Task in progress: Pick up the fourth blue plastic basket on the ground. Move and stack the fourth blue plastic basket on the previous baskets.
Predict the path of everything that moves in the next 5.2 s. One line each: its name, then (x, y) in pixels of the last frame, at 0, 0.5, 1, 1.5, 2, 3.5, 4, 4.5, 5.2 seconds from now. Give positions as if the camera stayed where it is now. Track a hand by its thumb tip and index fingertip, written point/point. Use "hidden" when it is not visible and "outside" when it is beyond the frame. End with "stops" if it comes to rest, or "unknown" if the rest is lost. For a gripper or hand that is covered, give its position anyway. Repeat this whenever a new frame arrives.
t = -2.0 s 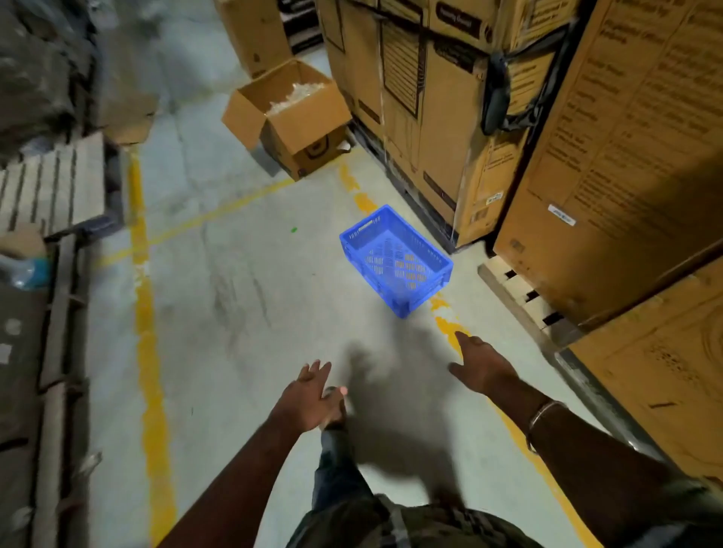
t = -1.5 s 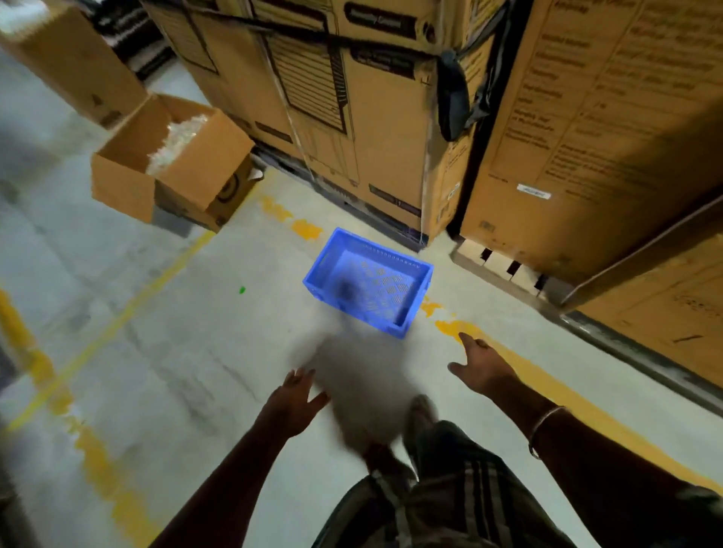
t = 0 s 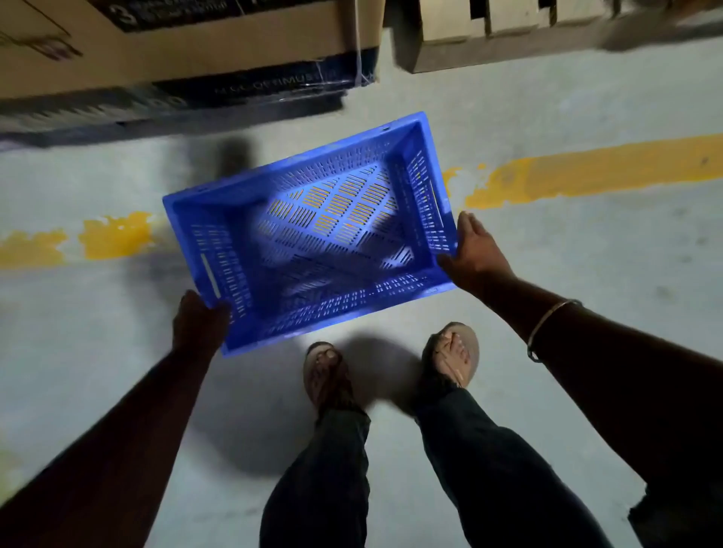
blue plastic basket: (316, 235) (318, 241) (409, 292) hidden hidden hidden hidden hidden hidden
right hand: (443, 260)/(465, 223) (454, 244)/(459, 214) (695, 327)/outside unknown

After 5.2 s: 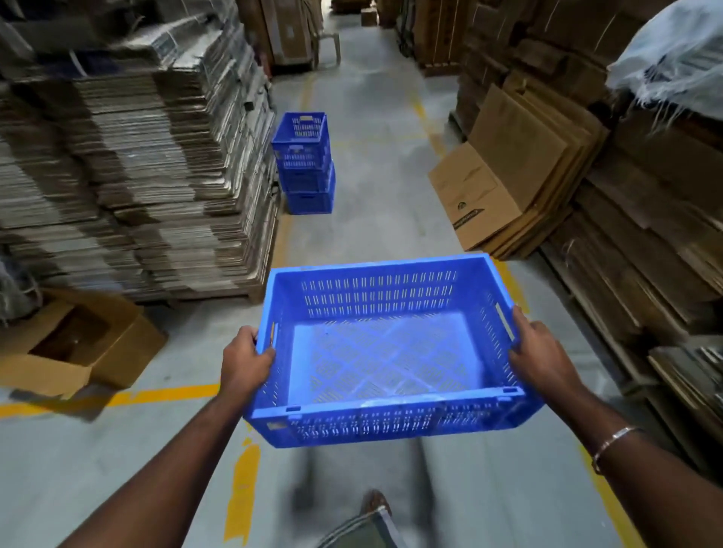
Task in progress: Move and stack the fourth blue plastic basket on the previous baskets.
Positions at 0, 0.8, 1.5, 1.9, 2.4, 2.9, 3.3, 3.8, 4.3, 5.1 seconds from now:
blue plastic basket: (390, 348) (379, 175) (364, 108) (354, 92) (318, 80) (298, 91) (295, 100) stops
left hand: (269, 352)/(262, 346) (311, 180)/(305, 177) (316, 110)/(313, 108) (315, 97)/(312, 94) (287, 86)/(285, 84) (279, 95)/(276, 96) (292, 102)/(288, 106) (293, 107)/(291, 110) (302, 106)/(294, 108) (305, 102)/(297, 105)
right hand: (516, 353)/(517, 308) (448, 161)/(449, 145) (413, 98)/(414, 87) (393, 79)/(393, 70) (349, 65)/(347, 58) (314, 70)/(310, 69) (304, 83)/(297, 80) (303, 82)/(296, 82) (309, 83)/(301, 82) (318, 83)/(307, 82)

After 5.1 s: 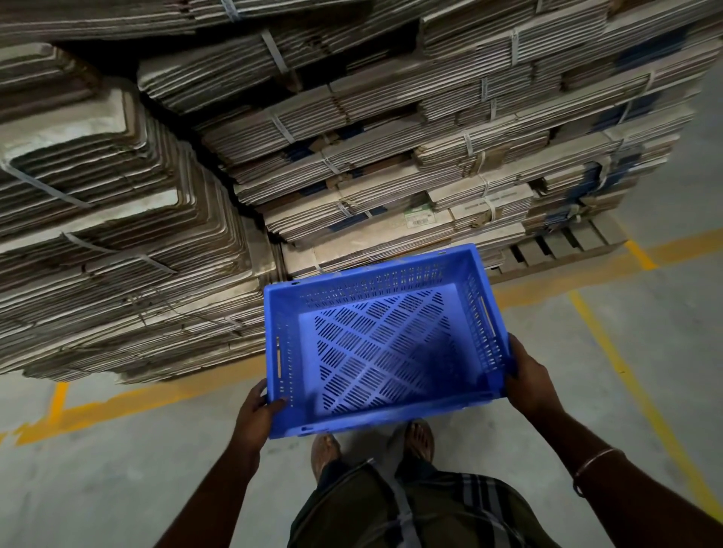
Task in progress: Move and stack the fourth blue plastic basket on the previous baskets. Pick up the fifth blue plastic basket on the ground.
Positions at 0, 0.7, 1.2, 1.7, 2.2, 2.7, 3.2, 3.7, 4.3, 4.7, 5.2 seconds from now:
left hand: (285, 401)/(275, 380) (287, 417)/(264, 381) (295, 423)/(259, 383) (333, 396)/(315, 358) (429, 419)/(428, 387) (679, 487)/(656, 436) outside outside outside outside outside
right hand: (512, 377)/(506, 336) (506, 380)/(505, 337) (513, 387)/(513, 348) (522, 394)/(541, 370) (637, 505)/(661, 479) outside outside outside outside outside outside

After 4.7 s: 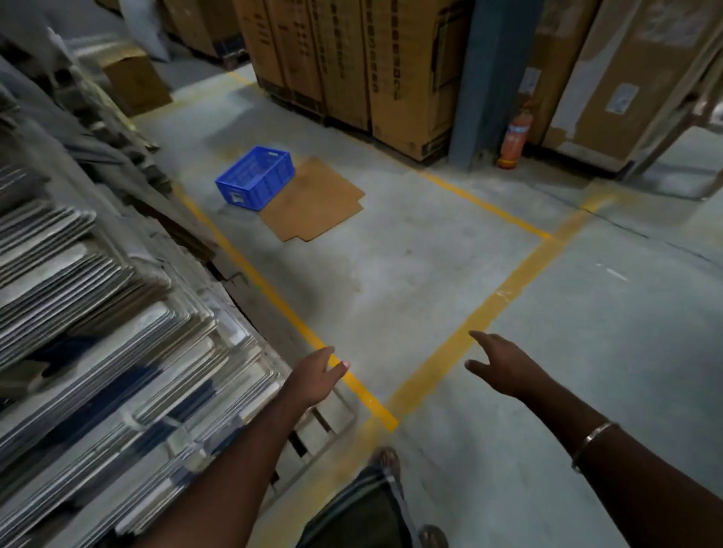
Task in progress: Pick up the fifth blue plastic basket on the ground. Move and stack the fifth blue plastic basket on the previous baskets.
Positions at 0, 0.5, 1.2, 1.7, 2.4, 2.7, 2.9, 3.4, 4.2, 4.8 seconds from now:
blue plastic basket: (255, 177) (255, 177) (255, 177) (255, 177) (255, 177) (255, 177) (255, 177) (253, 178) (256, 147) (285, 102)
left hand: (346, 365)/(333, 352) (326, 243)/(309, 249) (293, 173)/(277, 178) (254, 143)/(243, 147) (237, 117)/(228, 123) (235, 127)/(229, 133) (238, 139)/(232, 144) (246, 179)/(237, 187) (227, 137)/(224, 141) (245, 84)/(253, 83)
right hand: (467, 364)/(474, 333) (402, 233)/(406, 216) (352, 145)/(352, 133) (308, 120)/(310, 112) (275, 103)/(272, 101) (267, 114)/(265, 114) (265, 127)/(265, 126) (274, 151)/(272, 150) (289, 127)/(285, 124) (312, 94)/(319, 87)

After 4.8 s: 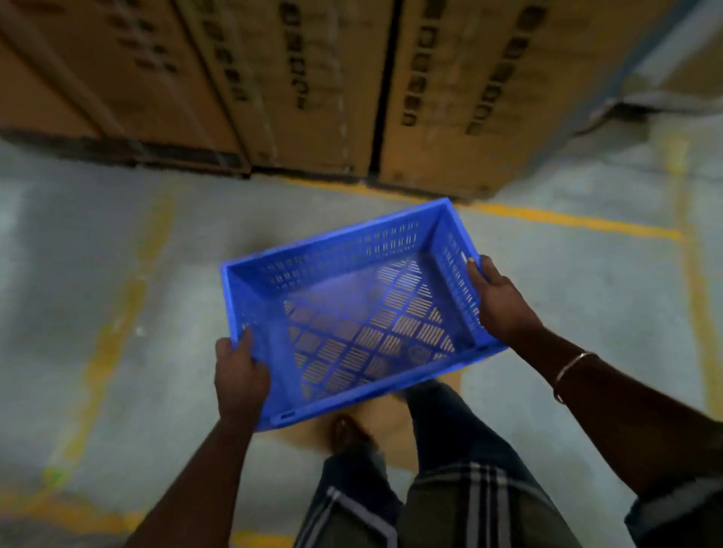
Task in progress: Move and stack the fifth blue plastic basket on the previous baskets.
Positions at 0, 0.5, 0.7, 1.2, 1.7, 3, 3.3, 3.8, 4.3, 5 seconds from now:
blue plastic basket: (359, 316) (608, 363) (708, 398) outside outside outside outside outside outside hidden
left hand: (254, 368)/(251, 332) (537, 310)/(535, 282) (648, 311)/(663, 290) outside outside outside outside outside unknown
right hand: (491, 306)/(473, 263) outside outside outside outside outside outside unknown

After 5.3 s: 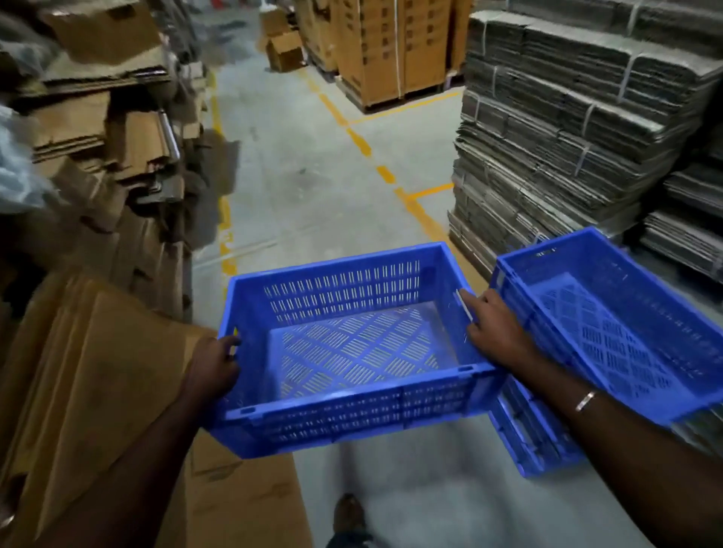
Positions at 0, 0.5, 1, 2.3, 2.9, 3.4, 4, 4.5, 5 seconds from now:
blue plastic basket: (352, 348) (403, 250) (494, 220) (651, 262) (650, 258) (647, 255) (640, 262) stops
left hand: (231, 363)/(237, 345) (303, 226)/(314, 221) (411, 177)/(424, 178) (568, 196)/(594, 194) (557, 207)/(584, 188) (543, 206)/(548, 204) (533, 217)/(540, 210) stops
right hand: (475, 324)/(465, 291) (517, 271)/(526, 242) (610, 274)/(639, 245) outside outside outside (722, 372)/outside (710, 369)/outside (721, 371)/outside

